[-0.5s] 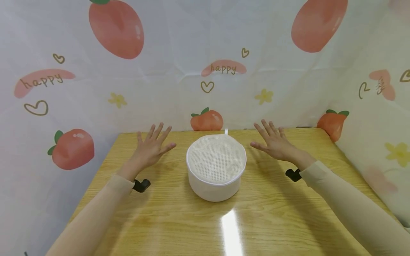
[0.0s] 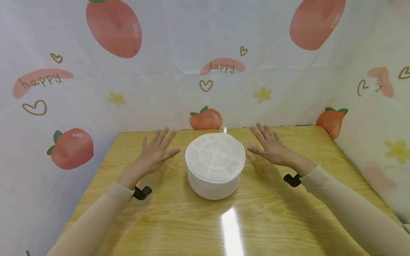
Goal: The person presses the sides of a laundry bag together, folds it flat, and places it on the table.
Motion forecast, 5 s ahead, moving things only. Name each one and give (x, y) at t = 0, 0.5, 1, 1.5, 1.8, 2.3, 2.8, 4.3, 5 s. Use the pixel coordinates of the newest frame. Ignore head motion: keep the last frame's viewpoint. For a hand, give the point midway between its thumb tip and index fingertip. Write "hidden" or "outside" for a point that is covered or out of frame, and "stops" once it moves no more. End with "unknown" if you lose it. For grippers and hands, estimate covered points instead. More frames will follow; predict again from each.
round white mesh laundry bag: (215, 165) (215, 165) (215, 165) (215, 165) (215, 165) (215, 165) (215, 166) (214, 173) (212, 175)
right hand: (249, 137) (249, 140) (251, 141) (250, 142) (250, 143) (253, 141) (246, 144) (228, 132) (220, 148)

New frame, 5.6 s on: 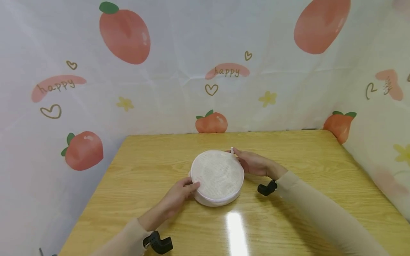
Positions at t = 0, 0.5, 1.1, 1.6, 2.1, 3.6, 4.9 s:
left hand: (197, 183) (193, 170) (201, 185) (204, 174) (202, 171) (215, 172) (215, 175)
right hand: (226, 152) (235, 149) (225, 154) (230, 148) (228, 150) (225, 166) (219, 169)

